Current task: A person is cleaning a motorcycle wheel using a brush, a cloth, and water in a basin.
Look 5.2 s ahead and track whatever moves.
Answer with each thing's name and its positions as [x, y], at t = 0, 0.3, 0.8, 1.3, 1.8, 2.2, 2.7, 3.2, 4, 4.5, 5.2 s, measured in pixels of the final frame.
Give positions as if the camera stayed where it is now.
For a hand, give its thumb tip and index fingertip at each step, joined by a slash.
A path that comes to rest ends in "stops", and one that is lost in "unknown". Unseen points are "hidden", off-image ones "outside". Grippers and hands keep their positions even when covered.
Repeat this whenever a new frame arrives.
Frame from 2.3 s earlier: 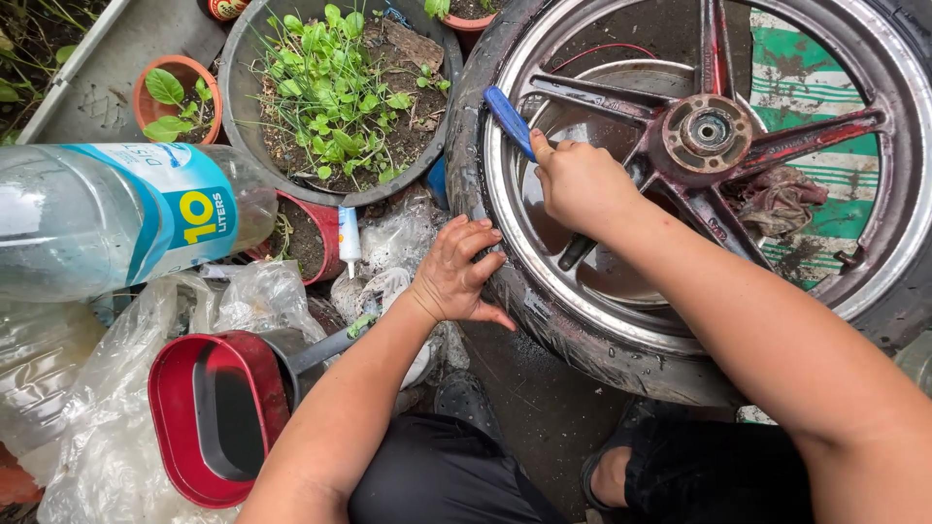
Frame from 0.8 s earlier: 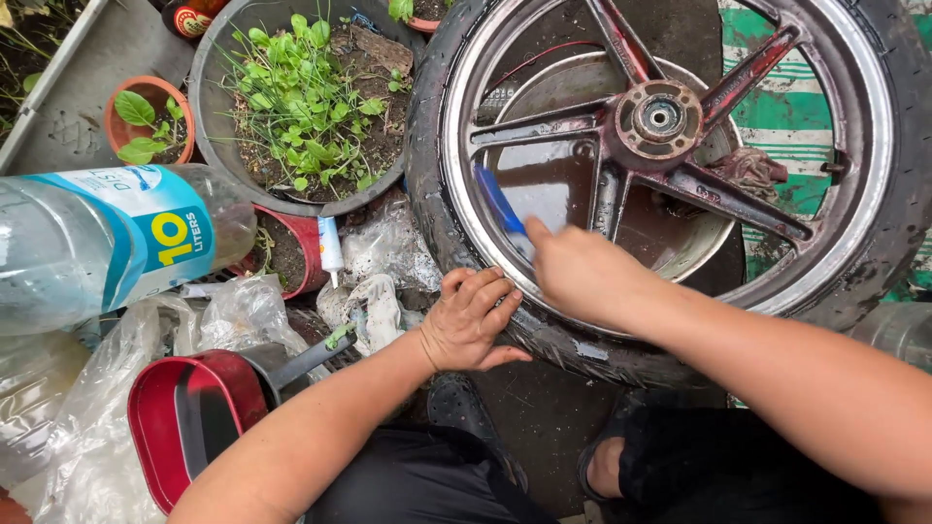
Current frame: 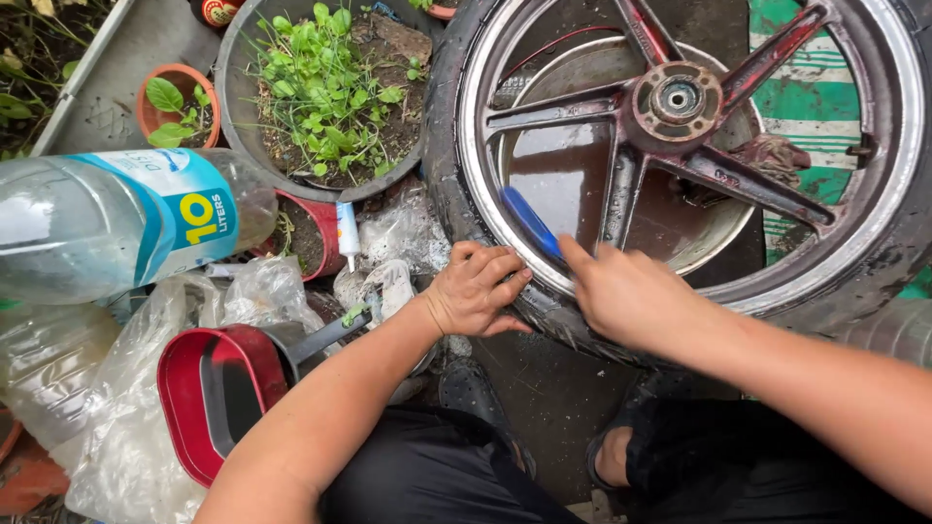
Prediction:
motorcycle wheel with dark red spokes: [677, 102] [676, 101] [677, 101] [672, 91] [675, 94] [674, 93] [674, 101] [666, 96] [658, 91] [662, 97] [666, 96]
blue scrub brush: [550, 245] [541, 240] [551, 252] [534, 236] [514, 208] [498, 179] [505, 192] [492, 182] [535, 245] [534, 241] [492, 145]
left hand: [532, 336]/[530, 275] [531, 339]/[528, 277] [534, 338]/[530, 276] [549, 342]/[538, 282] [560, 347]/[541, 301] [524, 335]/[535, 281] [562, 358]/[558, 308] [638, 367]/[631, 344] [558, 345]/[559, 304] [562, 349]/[567, 307] [561, 347]/[567, 302]
right hand: [586, 278]/[566, 237] [578, 290]/[557, 246] [587, 297]/[568, 258] [565, 285]/[554, 242] [532, 255]/[531, 221] [498, 230]/[512, 189] [524, 236]/[526, 199] [501, 225]/[511, 189] [557, 260]/[546, 252] [551, 261]/[551, 254] [501, 174]/[508, 149]

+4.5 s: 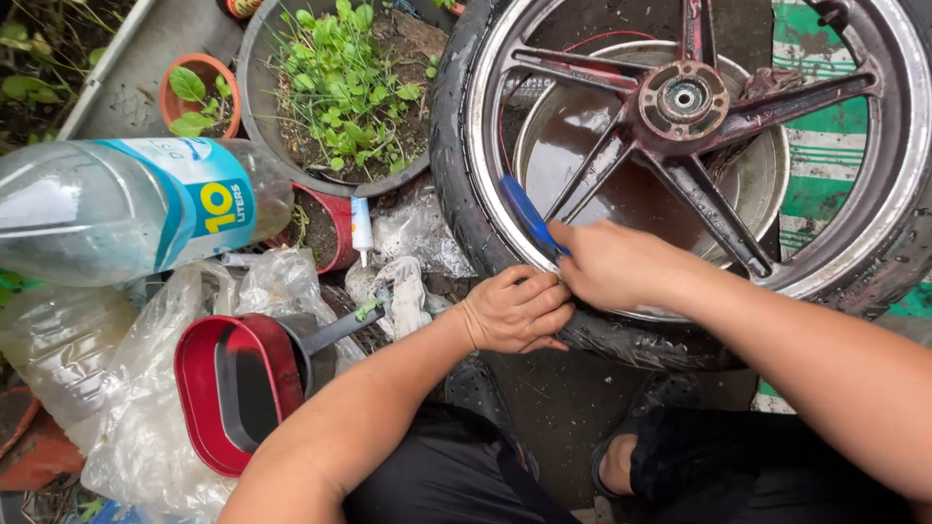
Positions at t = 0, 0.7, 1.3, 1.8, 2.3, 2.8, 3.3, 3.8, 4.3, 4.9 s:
blue scrub brush: [548, 240] [509, 143] [557, 243] [583, 254] [564, 231] [590, 242] [614, 276] [531, 226] [518, 201] [508, 124]
left hand: [571, 348]/[578, 307] [571, 347]/[578, 302] [572, 348]/[577, 303] [569, 348]/[576, 302] [571, 350]/[577, 300] [569, 347]/[577, 295] [541, 328]/[551, 270] [517, 317]/[506, 242] [527, 324]/[515, 250] [565, 357]/[549, 292]
right hand: [564, 260]/[563, 253] [517, 172]/[524, 147] [586, 274]/[570, 244] [630, 280]/[628, 279] [608, 251]/[596, 235] [649, 266]/[629, 248] [648, 298]/[622, 263] [543, 240]/[536, 240] [523, 214]/[513, 202] [500, 149]/[495, 148]

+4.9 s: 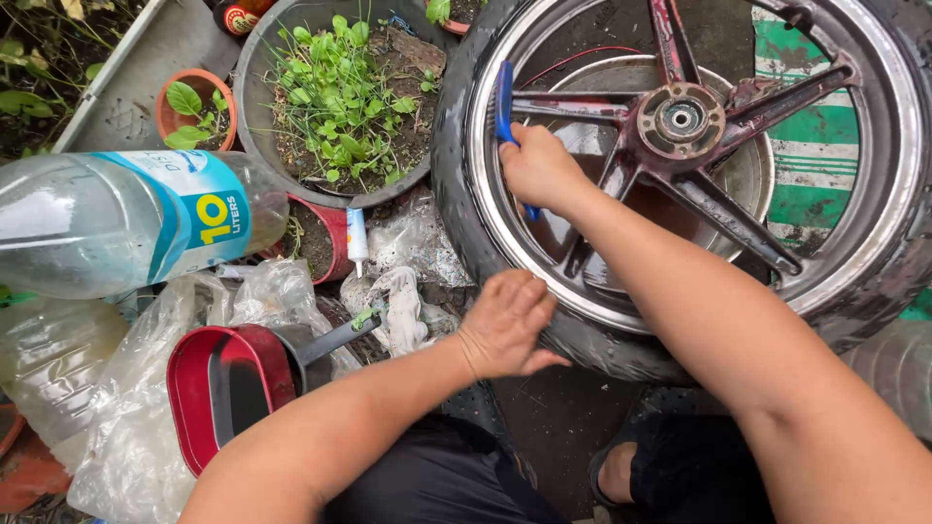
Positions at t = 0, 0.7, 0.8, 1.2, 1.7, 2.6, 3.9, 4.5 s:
motorcycle wheel with dark red spokes: [680, 121] [682, 121] [683, 132] [695, 145] [697, 133] [693, 125] stops
blue scrub brush: [505, 135] [504, 112] [508, 137] [520, 220] [515, 179] [522, 153] [576, 280] [537, 234]
left hand: [565, 362]/[547, 299] [510, 333]/[512, 259] [521, 346]/[518, 276] [566, 382]/[559, 328] [567, 367]/[553, 307] [596, 373]/[580, 317] [537, 345]/[514, 268] [536, 343]/[512, 269]
right hand: [498, 159]/[493, 159] [501, 123]/[504, 118] [506, 148]/[503, 153] [524, 233]/[525, 232] [517, 193]/[518, 186] [525, 166]/[527, 159] [596, 303]/[586, 278] [550, 251]/[549, 237]

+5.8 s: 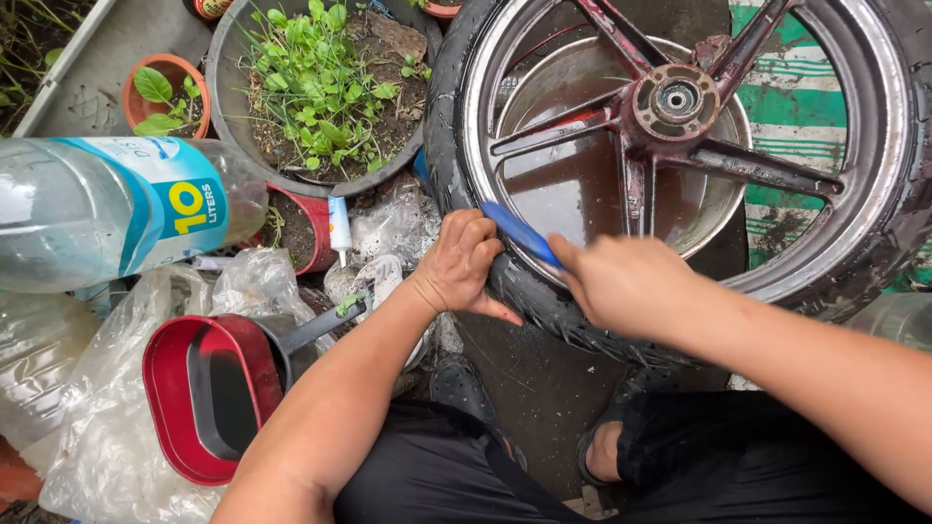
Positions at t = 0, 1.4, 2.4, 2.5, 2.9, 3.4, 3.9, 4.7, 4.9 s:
motorcycle wheel with dark red spokes: [676, 102] [675, 111] [690, 115] [685, 110] [679, 110] [685, 111] [691, 107] [682, 107] [680, 109]
blue scrub brush: [549, 253] [601, 245] [507, 176] [499, 127] [543, 245] [512, 182] [521, 173] [511, 130] [531, 222]
left hand: [522, 326]/[495, 252] [483, 298]/[471, 206] [488, 308]/[484, 220] [478, 286]/[477, 200] [537, 344]/[512, 265] [591, 365]/[554, 299] [577, 376]/[559, 300] [501, 312]/[483, 222] [498, 319]/[485, 223]
right hand: [569, 268]/[560, 254] [624, 261]/[609, 237] [509, 194]/[514, 196] [499, 136]/[502, 146] [550, 264]/[537, 253] [512, 198]/[516, 201] [522, 194]/[524, 201] [511, 146]/[518, 154] [542, 246]/[543, 239]

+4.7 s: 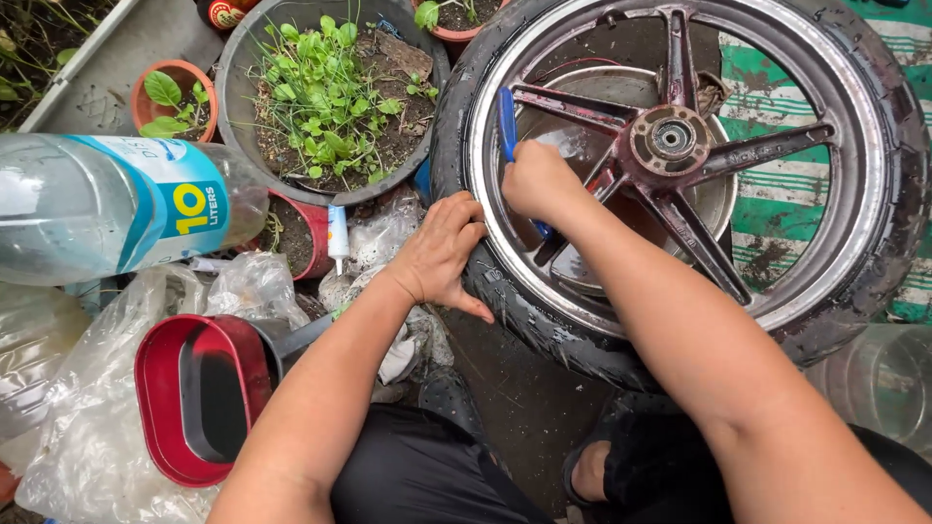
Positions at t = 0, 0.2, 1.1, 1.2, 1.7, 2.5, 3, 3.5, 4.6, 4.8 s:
motorcycle wheel with dark red spokes: [670, 140] [668, 142] [674, 140] [671, 140] [678, 142] [671, 142] [673, 149] [673, 140] [631, 137] [632, 137]
blue scrub brush: [510, 153] [525, 240] [514, 184] [535, 252] [543, 264] [501, 181] [520, 221] [636, 269] [474, 200] [491, 239]
left hand: [493, 327]/[479, 239] [489, 333]/[481, 240] [511, 339]/[491, 249] [510, 342]/[490, 252] [512, 339]/[494, 250] [508, 339]/[490, 251] [499, 336]/[485, 247] [474, 312]/[507, 230] [412, 182]/[387, 163] [413, 173]/[387, 159]
right hand: [508, 167]/[516, 175] [535, 264]/[536, 257] [514, 205]/[518, 205] [549, 276]/[547, 270] [553, 282]/[552, 277] [494, 200]/[494, 207] [517, 234]/[515, 228] [660, 298]/[651, 285] [483, 216]/[480, 208] [508, 256]/[495, 240]

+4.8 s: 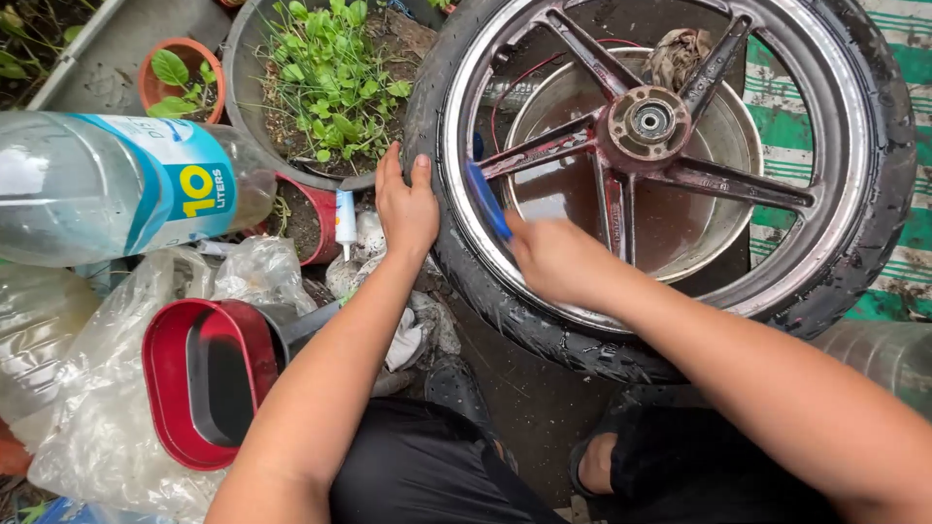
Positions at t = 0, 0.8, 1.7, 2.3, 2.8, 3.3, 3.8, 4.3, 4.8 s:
blue scrub brush: [501, 227] [480, 101] [514, 217] [444, 163] [451, 144] [465, 147] [458, 150] [456, 184] [459, 184]
dirty brown cloth: [677, 58] [677, 58] [677, 58] [689, 42] hidden hidden hidden [708, 261] [690, 263]
left hand: [422, 159]/[395, 144] [415, 163]/[402, 144] [541, 187]/[532, 191] [453, 127]/[455, 158] [456, 114]/[464, 131] [504, 160]/[478, 131] [481, 147]/[474, 149] [465, 155]/[457, 175] [474, 168]/[458, 189]
right hand: [518, 245]/[505, 228] [476, 123]/[478, 129] [639, 169]/[625, 153] [694, 0]/outside unknown

